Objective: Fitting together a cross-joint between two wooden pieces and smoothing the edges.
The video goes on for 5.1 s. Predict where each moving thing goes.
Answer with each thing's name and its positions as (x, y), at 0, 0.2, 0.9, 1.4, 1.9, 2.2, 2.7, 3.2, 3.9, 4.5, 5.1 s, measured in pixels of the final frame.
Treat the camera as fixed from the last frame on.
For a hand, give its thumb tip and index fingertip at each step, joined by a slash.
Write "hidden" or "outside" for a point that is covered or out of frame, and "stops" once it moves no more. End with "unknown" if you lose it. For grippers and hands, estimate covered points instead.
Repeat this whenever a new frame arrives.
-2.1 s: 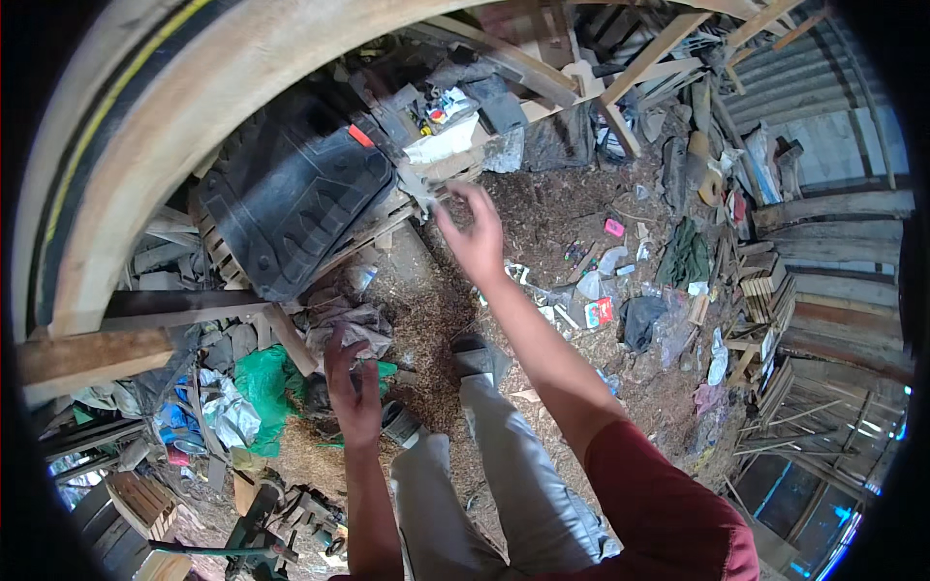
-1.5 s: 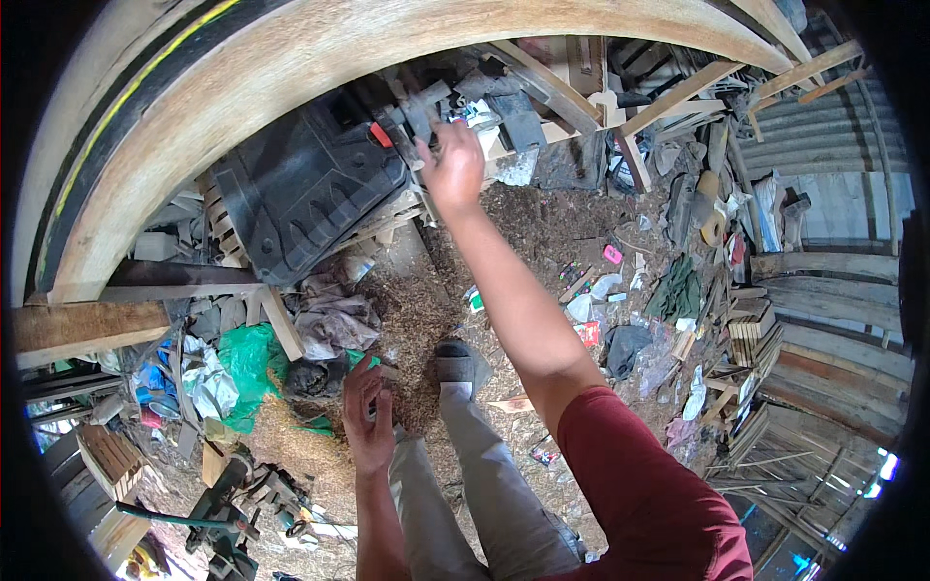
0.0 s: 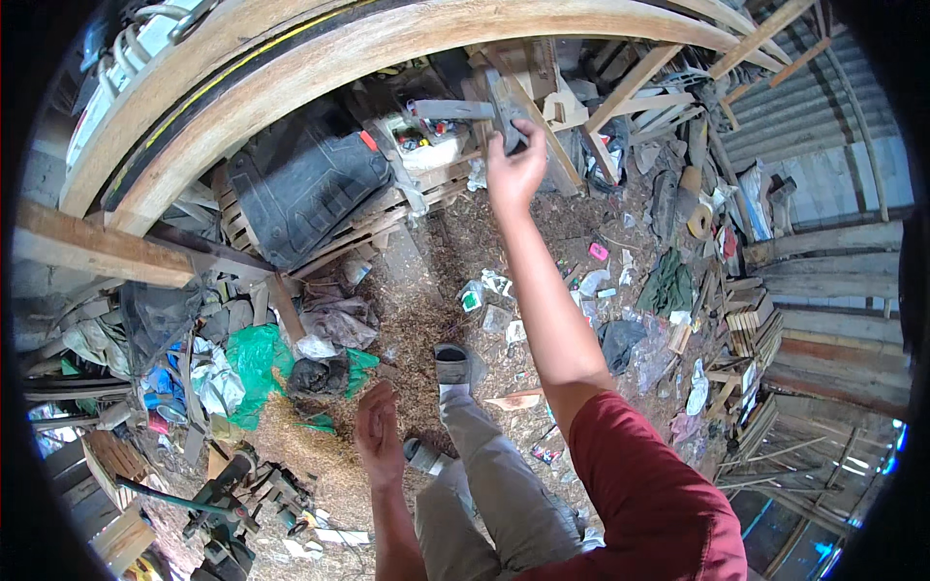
cross-shaped wooden marking gauge: (496, 107) (466, 220) outside hidden outside outside outside outside outside outside (254, 525)
left hand: (388, 408)/(385, 391) (375, 436)/(373, 418) outside unknown
right hand: (499, 139)/(516, 126) (498, 249)/(508, 234) outside outside outside outside outside outside outside outside (274, 534)/(255, 518)

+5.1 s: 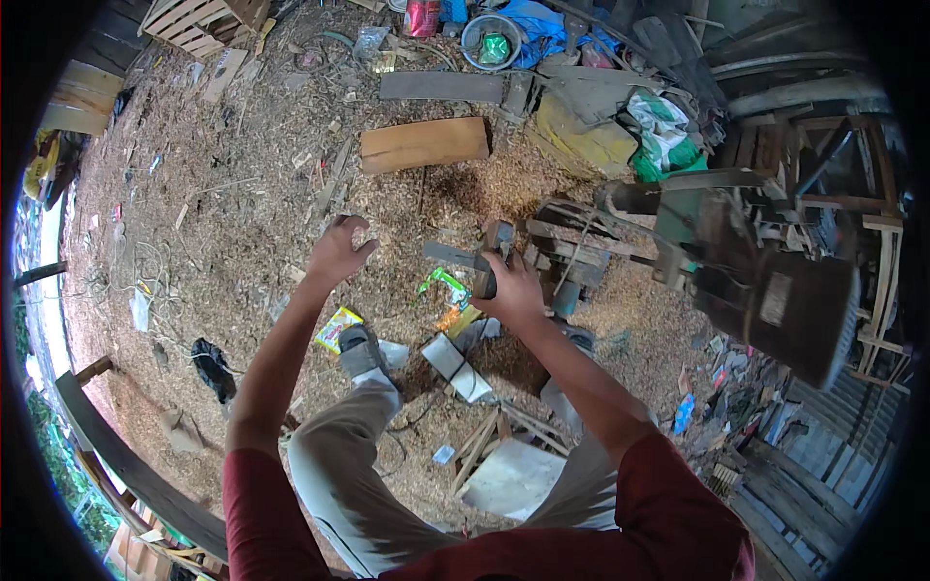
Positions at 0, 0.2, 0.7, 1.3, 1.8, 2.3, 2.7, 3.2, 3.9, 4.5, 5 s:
cross-shaped wooden marking gauge: (488, 259) (477, 231) (466, 210) (461, 241) (485, 347) (555, 426) (561, 416) (551, 410) (548, 409) (509, 364) (485, 357)
orange-brown wooden plank: (424, 144) (424, 144) (434, 139) (415, 195) (419, 384) (477, 429) (471, 381) (472, 374) (468, 377) (480, 385) (461, 379)
left hand: (371, 242)/(362, 225) (373, 203)/(367, 177) (377, 156)/(392, 131) (384, 207)/(372, 184) (395, 342)/(373, 327) (447, 394)/(427, 387) (452, 351)/(434, 344) (456, 358)/(442, 348) (451, 366)/(436, 351) (482, 381)/(469, 356) (472, 368)/(456, 343)
right hand: (474, 299)/(489, 250) (458, 265)/(478, 224) (447, 238)/(473, 204) (445, 257)/(466, 229) (502, 327)/(488, 340) (604, 430)/(545, 395) (616, 401)/(548, 395) (602, 387)/(537, 395) (595, 391)/(541, 396) (529, 342)/(502, 363) (506, 334)/(478, 359)

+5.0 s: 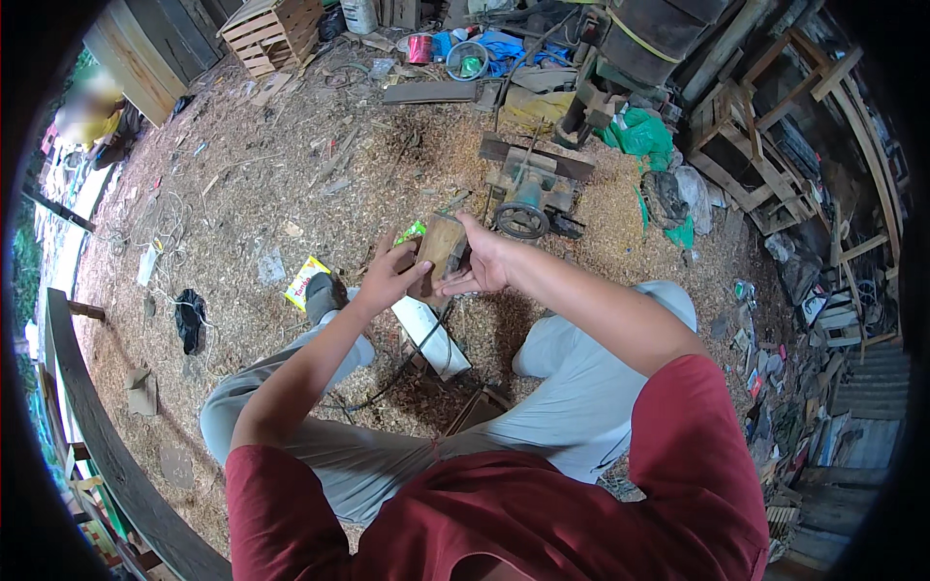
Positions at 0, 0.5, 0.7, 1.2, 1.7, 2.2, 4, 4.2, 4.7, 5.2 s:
cross-shaped wooden marking gauge: (440, 250) (416, 246) (410, 245) (397, 242) (388, 246) (403, 256) (443, 280) (438, 286) stops
orange-brown wooden plank: (411, 267) (397, 273) (396, 273) (380, 277) (368, 275) (382, 275) (412, 281) (412, 280) stops
left hand: (427, 267)/(415, 248) (402, 258)/(401, 242) (396, 251)/(393, 235) (385, 248)/(385, 235) (375, 249)/(378, 236) (374, 261)/(374, 244) (432, 306)/(408, 280) (419, 299)/(405, 276) (414, 293)/(404, 272) (411, 290)/(401, 271)
right hand: (458, 207)/(436, 265) (422, 241)/(428, 273) (443, 280)/(443, 253) (428, 270)/(420, 220) (412, 258)/(410, 216) (417, 260)/(424, 213) (453, 287)/(445, 259) (445, 295)/(436, 263) (438, 295)/(429, 262) (435, 293)/(431, 257)

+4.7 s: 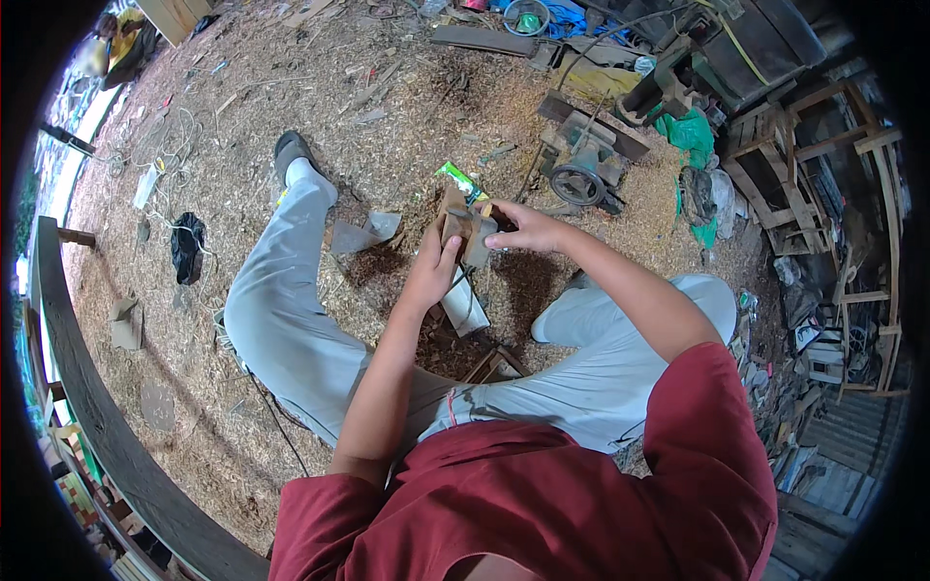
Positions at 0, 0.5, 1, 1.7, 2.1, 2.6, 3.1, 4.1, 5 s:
cross-shaped wooden marking gauge: (477, 235) (477, 233) (474, 228) (472, 232) (476, 227) (484, 220) (465, 207) (399, 204) (412, 177)
orange-brown wooden plank: (450, 222) (463, 214) (461, 209) (462, 214) (455, 219) (416, 182) (391, 189) (395, 178) (395, 178)
white board: (461, 299) (461, 299) (461, 299) (461, 299) (461, 299) (461, 299) (461, 299) (450, 283) (518, 263)
left hand: (457, 240)/(446, 215) (454, 236)/(444, 214) (453, 233)/(442, 210) (453, 253)/(436, 214) (439, 247)/(404, 200) (388, 199)/(352, 188) (387, 235)/(368, 236) (382, 214)/(400, 219) (387, 191)/(421, 188)
right hand: (485, 245)/(474, 210) (482, 243)/(476, 204) (480, 237)/(473, 205) (477, 247)/(471, 204) (481, 235)/(480, 195) (486, 228)/(489, 179) (471, 251)/(477, 180) (447, 304)/(465, 281) (517, 289)/(517, 256)

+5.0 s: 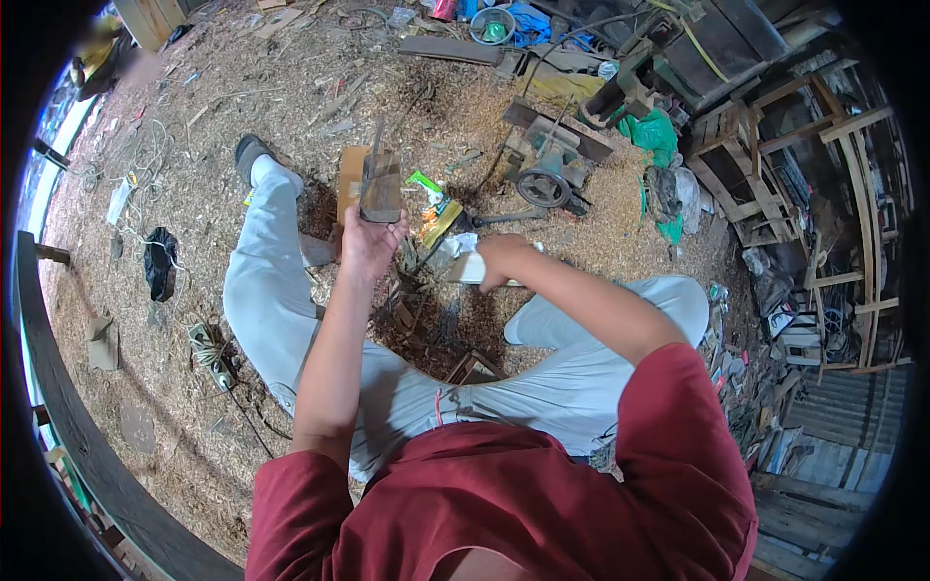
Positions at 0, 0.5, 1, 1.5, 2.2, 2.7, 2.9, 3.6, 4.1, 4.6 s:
cross-shaped wooden marking gauge: (381, 186) (387, 194) (402, 180) (409, 198) (411, 207) (411, 204) (386, 196) (325, 175) (287, 189) (316, 173)
white board: (487, 267) (556, 158) (532, 169) (562, 126) (547, 145) (540, 175) (520, 199) (497, 227) (454, 225) (443, 221)
left hand: (357, 201)/(390, 196) (377, 215)/(401, 205) (386, 188)/(397, 188) (393, 208)/(398, 209) (396, 225)/(397, 223) (400, 223)/(401, 219) (391, 220)/(378, 210) (322, 209)/(302, 196) (286, 222)/(267, 212) (308, 213)/(291, 189)
right hand: (488, 292)/(486, 260) (533, 183)/(525, 146) (495, 229)/(502, 144) (509, 216)/(526, 138) (508, 229)/(537, 152) (504, 235)/(538, 168) (501, 233)/(519, 191) (509, 238)/(469, 239) (479, 277)/(480, 221) (469, 277)/(470, 221)

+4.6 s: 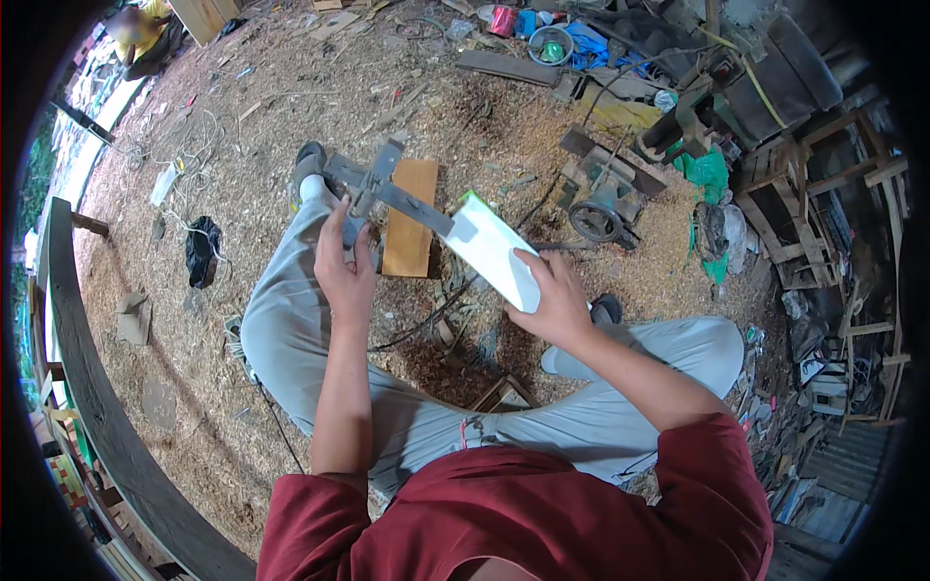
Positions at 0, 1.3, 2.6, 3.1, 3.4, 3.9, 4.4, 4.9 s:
cross-shaped wooden marking gauge: (372, 189) (410, 213) (428, 207) (416, 198) (426, 199) (445, 203) (467, 211) (469, 221)
white board: (498, 256) (490, 216) (524, 257) (537, 270) (524, 260) (564, 221) (525, 280) (517, 297)
left hand: (361, 228)/(345, 202) (390, 226)/(390, 221) (418, 228)/(413, 225) (414, 226)/(398, 220) (417, 223)/(405, 216) (431, 232)/(419, 211) (440, 255)/(444, 228) (443, 251)/(442, 228)
right hand: (517, 307)/(524, 252) (500, 285)/(512, 212) (530, 254)/(503, 251) (559, 245)/(512, 253) (542, 252)/(498, 259) (546, 251)/(567, 208) (521, 301)/(543, 276) (522, 297)/(536, 270)

